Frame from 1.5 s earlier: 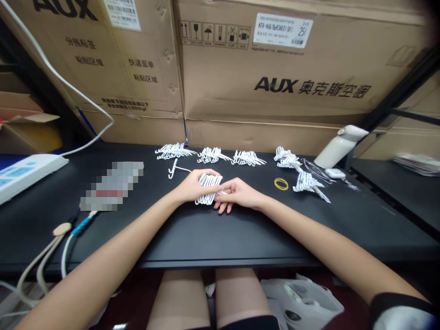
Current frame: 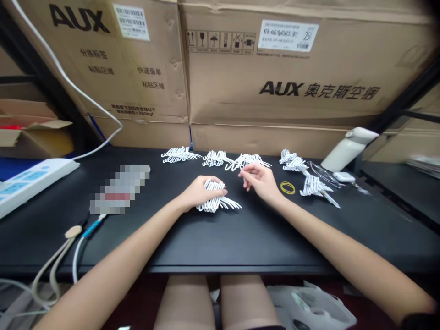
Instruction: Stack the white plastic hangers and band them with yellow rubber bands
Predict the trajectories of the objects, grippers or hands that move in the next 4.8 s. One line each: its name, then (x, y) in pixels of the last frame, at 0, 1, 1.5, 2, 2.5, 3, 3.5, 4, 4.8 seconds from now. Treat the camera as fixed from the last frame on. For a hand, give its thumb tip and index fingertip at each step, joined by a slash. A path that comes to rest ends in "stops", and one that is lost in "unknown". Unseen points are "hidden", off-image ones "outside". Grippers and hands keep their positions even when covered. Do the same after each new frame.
single white plastic hanger: (236, 166) (229, 187) (229, 189) hidden hidden hidden hidden hidden hidden
left hand: (227, 192)/(224, 189) (224, 181)/(219, 178) (228, 183)/(222, 180) (229, 187)/(222, 180) (230, 186)/(226, 177) (231, 186)/(227, 179) stops
right hand: (241, 172)/(243, 172) (235, 191)/(233, 193) (239, 192)/(233, 192) (234, 191)/(232, 191) (227, 202)/(230, 186) (229, 196)/(231, 193) stops

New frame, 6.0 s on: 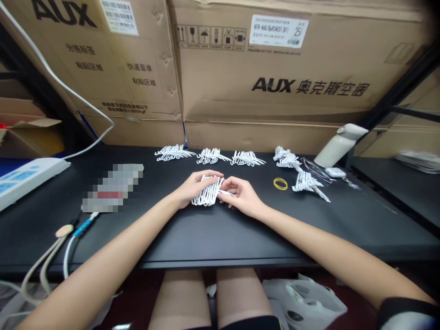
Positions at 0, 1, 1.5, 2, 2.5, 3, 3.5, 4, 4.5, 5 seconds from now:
right hand: (219, 196)/(222, 192) (219, 192)/(223, 190) (221, 189)/(222, 190) (220, 191)/(222, 189) (219, 195)/(218, 185) (218, 196)/(222, 190) (217, 199)/(220, 199) (219, 199)/(217, 201) (218, 192)/(222, 188) (220, 186)/(223, 186)

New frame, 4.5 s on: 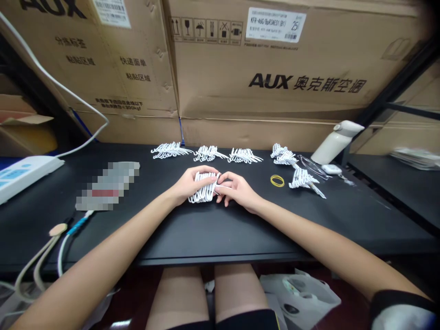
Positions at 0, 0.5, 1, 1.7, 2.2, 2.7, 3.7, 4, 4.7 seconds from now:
left hand: (218, 179)/(218, 175) (218, 178)/(217, 174) (217, 174)/(217, 166) (206, 163)/(213, 167) (213, 166)/(218, 172) (219, 178)/(217, 176) (218, 173)/(216, 175) (217, 172)/(216, 173) (218, 172)/(215, 177)
right hand: (214, 189)/(219, 185) (217, 183)/(220, 183) (222, 178)/(223, 180) (215, 185)/(219, 180) (216, 188)/(222, 186) (215, 188)/(219, 186) (217, 185)/(219, 183) (217, 181)/(218, 181) (214, 185)/(218, 184)

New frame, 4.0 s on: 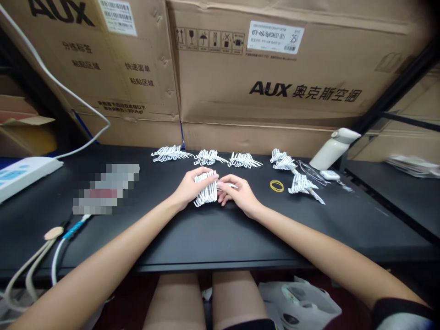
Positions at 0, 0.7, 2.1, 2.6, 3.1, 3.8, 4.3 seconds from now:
bunch of white plastic hangers: (208, 189) (207, 191) (219, 184) (219, 185) (219, 184) (221, 183) hidden
yellow rubber band: hidden hidden hidden hidden (280, 173) (254, 182) (253, 197)
small pile of yellow rubber bands: (276, 186) (276, 186) (276, 186) (278, 184) (281, 178) stops
left hand: (218, 177)/(216, 177) (219, 176)/(216, 181) (229, 169)/(225, 175) (230, 169)/(226, 174) (230, 169)/(226, 175) (230, 167)/(228, 169) unknown
right hand: (218, 185)/(219, 186) (215, 190)/(219, 189) (282, 180)/(276, 181) (279, 178)/(279, 180) (276, 170)/(277, 166) (258, 173)/(262, 169) (246, 192)/(246, 179)

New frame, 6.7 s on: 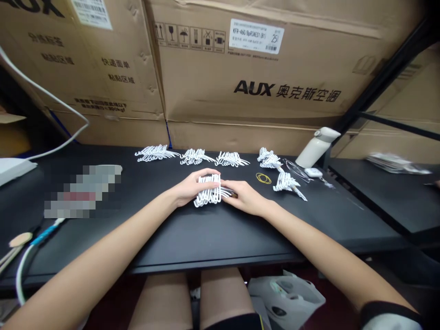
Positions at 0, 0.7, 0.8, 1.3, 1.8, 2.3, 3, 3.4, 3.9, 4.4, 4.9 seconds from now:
bunch of white plastic hangers: (210, 191) (210, 191) (209, 191) (207, 190) (204, 183) (204, 183) (205, 184) (205, 184) (209, 187) stops
yellow rubber band: (233, 194) hidden hidden hidden (232, 183) (242, 184) (232, 182) (241, 169) (227, 183) (222, 184) (216, 184)
left hand: (221, 185)/(221, 175) (223, 185)/(224, 176) (223, 187)/(223, 178) (220, 180)/(220, 175) (209, 169)/(209, 167) (211, 170)/(209, 167) (216, 171)/(213, 166) (216, 172)/(213, 166) (220, 174)/(220, 167) stops
right hand: (222, 198)/(214, 188) (222, 196)/(218, 198) (222, 196)/(217, 198) (220, 195)/(217, 187) (238, 170)/(238, 173) (241, 188)/(240, 186) (233, 177)/(233, 177) (244, 167)/(248, 165) (220, 197)/(220, 177) (217, 189)/(220, 187) (217, 187)/(220, 184)

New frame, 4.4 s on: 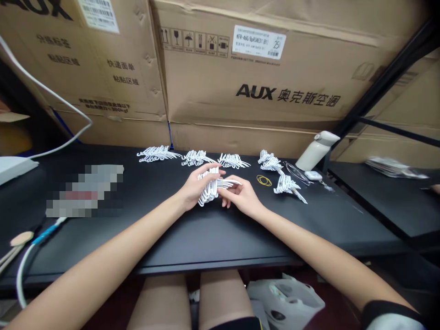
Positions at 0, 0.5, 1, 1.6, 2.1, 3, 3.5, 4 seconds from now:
bunch of white plastic hangers: (211, 187) (212, 187) (204, 181) (204, 181) (206, 182) (211, 192) (212, 194) (216, 197)
yellow rubber band: (224, 185) (219, 186) (213, 187) (214, 184) (214, 184) (223, 200) (228, 202) (223, 194)
left hand: (222, 175)/(221, 167) (221, 177)/(219, 168) (209, 165)/(204, 159) (206, 165)/(205, 161) (211, 167)/(209, 162) (221, 180)/(223, 172) (224, 183)/(225, 176) (228, 185)/(230, 179)
right hand: (219, 190)/(222, 188) (219, 188)/(222, 185) (216, 197)/(221, 196) (218, 198)/(214, 199) (221, 200)/(217, 201) (230, 197)/(226, 194) (233, 186)/(233, 187) (230, 179)/(235, 188)

